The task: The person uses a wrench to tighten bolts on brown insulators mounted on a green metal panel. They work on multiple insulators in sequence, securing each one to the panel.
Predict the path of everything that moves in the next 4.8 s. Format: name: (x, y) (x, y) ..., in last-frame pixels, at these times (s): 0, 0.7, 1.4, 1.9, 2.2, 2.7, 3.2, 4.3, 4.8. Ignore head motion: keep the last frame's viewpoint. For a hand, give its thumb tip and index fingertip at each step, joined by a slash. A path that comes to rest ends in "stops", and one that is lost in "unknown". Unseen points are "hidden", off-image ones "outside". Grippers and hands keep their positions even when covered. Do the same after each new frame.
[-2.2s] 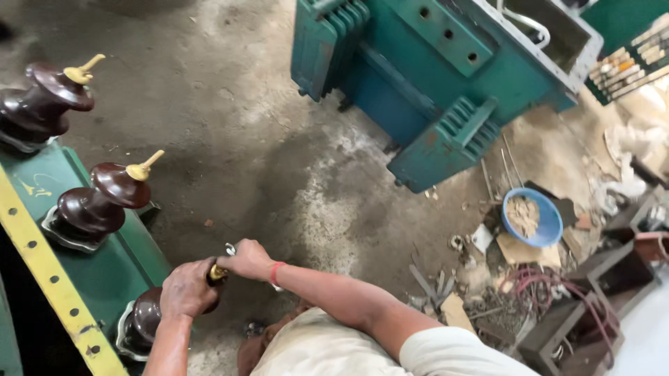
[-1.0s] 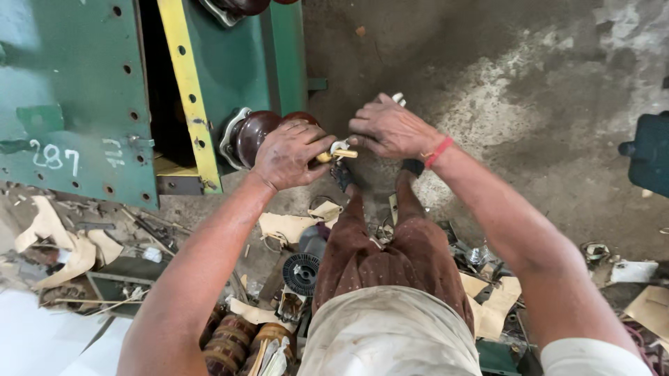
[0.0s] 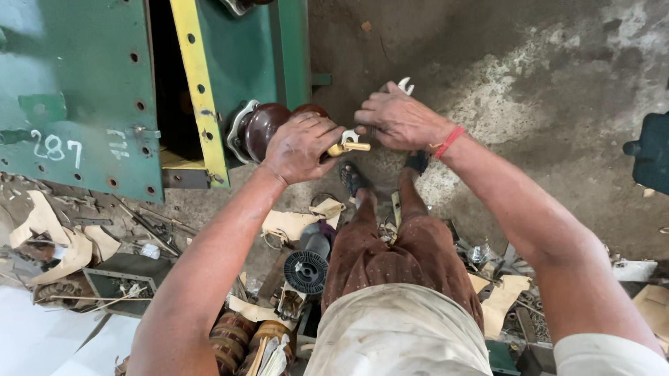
silver open-ended wrench: (376, 112) (384, 127) (386, 155) (342, 190) (375, 166) (346, 188) (377, 119) (351, 219) (373, 116)
right hand: (365, 134)/(373, 128) (370, 139)/(373, 135) (369, 157)/(370, 156) (350, 160)/(338, 168) (362, 167)/(362, 170) (351, 156)/(343, 163) (366, 138)/(364, 129) (345, 186)/(334, 191) (364, 139)/(358, 129)

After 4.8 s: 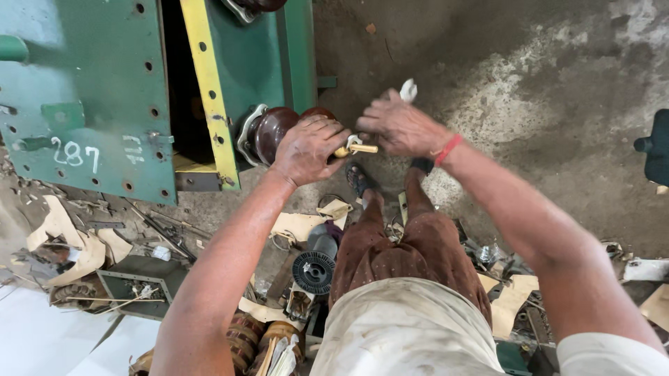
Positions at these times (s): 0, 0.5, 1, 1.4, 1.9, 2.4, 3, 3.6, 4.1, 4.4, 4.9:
silver open-ended wrench: (380, 117) (386, 171) (403, 132) (402, 183) (396, 150) (384, 119) (362, 180) (383, 121) (342, 186) (385, 147) (377, 106)
left hand: (344, 162)/(347, 132) (342, 160)/(347, 132) (345, 162)/(347, 135) (353, 155)/(348, 143) (358, 129)/(346, 127) (339, 161)/(344, 127) (335, 148)/(342, 124) (343, 161)/(344, 129) (335, 145)/(345, 123) (337, 163)/(345, 128) (337, 164)/(343, 131)
right hand: (372, 140)/(366, 130) (375, 165)/(375, 163) (383, 139)/(386, 135) (393, 178)/(399, 178) (385, 146)/(388, 148) (372, 139)/(368, 131) (358, 154)/(352, 151) (367, 139)/(373, 134) (346, 175)/(339, 183) (371, 146)/(376, 144) (362, 136)/(366, 125)

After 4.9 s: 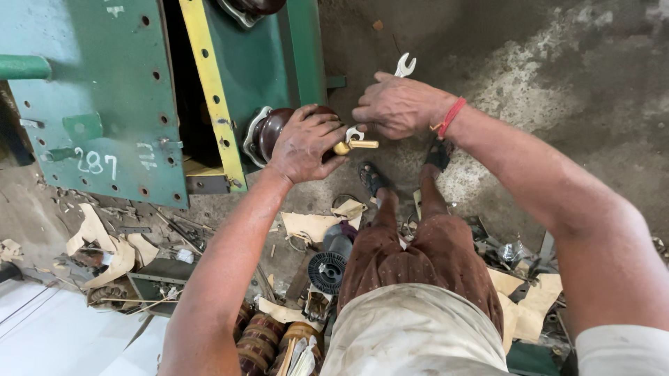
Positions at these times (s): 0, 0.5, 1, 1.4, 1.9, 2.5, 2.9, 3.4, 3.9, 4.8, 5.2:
silver open-ended wrench: (379, 100) (341, 191) (379, 102) (374, 104) (373, 184) (375, 115) (373, 187) (374, 137) (349, 184) (215, 218) (137, 203)
small dark flat strip: hidden hidden hidden hidden hidden hidden hidden hidden hidden (157, 217) (134, 229)
left hand: (342, 161)/(346, 128) (339, 161)/(349, 130) (341, 162)/(347, 133) (345, 163)/(350, 132) (342, 161)/(349, 132) (341, 162)/(348, 133) (340, 163)/(349, 133) (341, 161)/(349, 135) (342, 163)/(353, 132) (159, 218)/(161, 207) (170, 250)/(175, 248)
right hand: (366, 132)/(370, 120) (354, 176)/(340, 185) (372, 133)/(372, 124) (367, 130)/(373, 111) (371, 192)/(368, 187) (362, 137)/(375, 128) (376, 179)/(375, 184) (364, 139)/(377, 133) (363, 166)/(350, 184) (211, 232)/(226, 218) (128, 213)/(148, 218)

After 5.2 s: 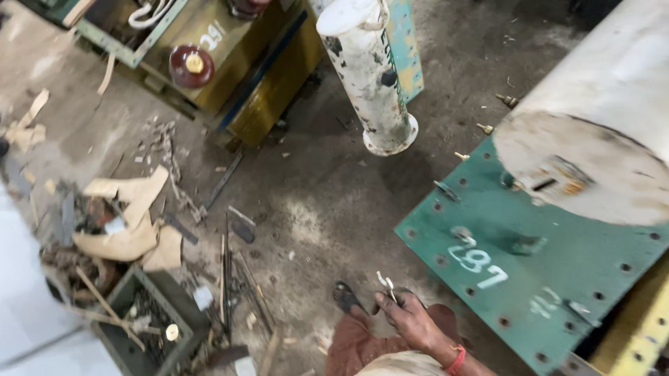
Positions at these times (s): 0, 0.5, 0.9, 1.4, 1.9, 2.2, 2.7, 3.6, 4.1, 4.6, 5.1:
silver open-ended wrench: (392, 294) (329, 135) (374, 44) (371, 8) (420, 82) (416, 106) (395, 149) (332, 89) (374, 28) outside outside
metal cover plate with white cylindrical tank: (376, 63) (376, 63) (359, 10) (359, 16) (379, 38) (428, 77) (433, 82) (462, 17) stops
small dark flat strip: (341, 302) (259, 269) (277, 96) hidden hidden hidden hidden (264, 8) outside outside outside
left hand: (317, 337)/(313, 333) (272, 265)/(272, 260) (285, 96)/(285, 88) outside outside (408, 41)/(407, 24) (420, 33)/(413, 30) (267, 14)/(269, 9) outside outside outside
right hand: (379, 297)/(380, 311) (323, 136)/(329, 149) (369, 39)/(376, 41) (369, 6)/(370, 6) (424, 76)/(426, 71) (429, 99)/(431, 101) (388, 145)/(392, 155) (331, 78)/(336, 80) (373, 18)/(370, 24) outside outside

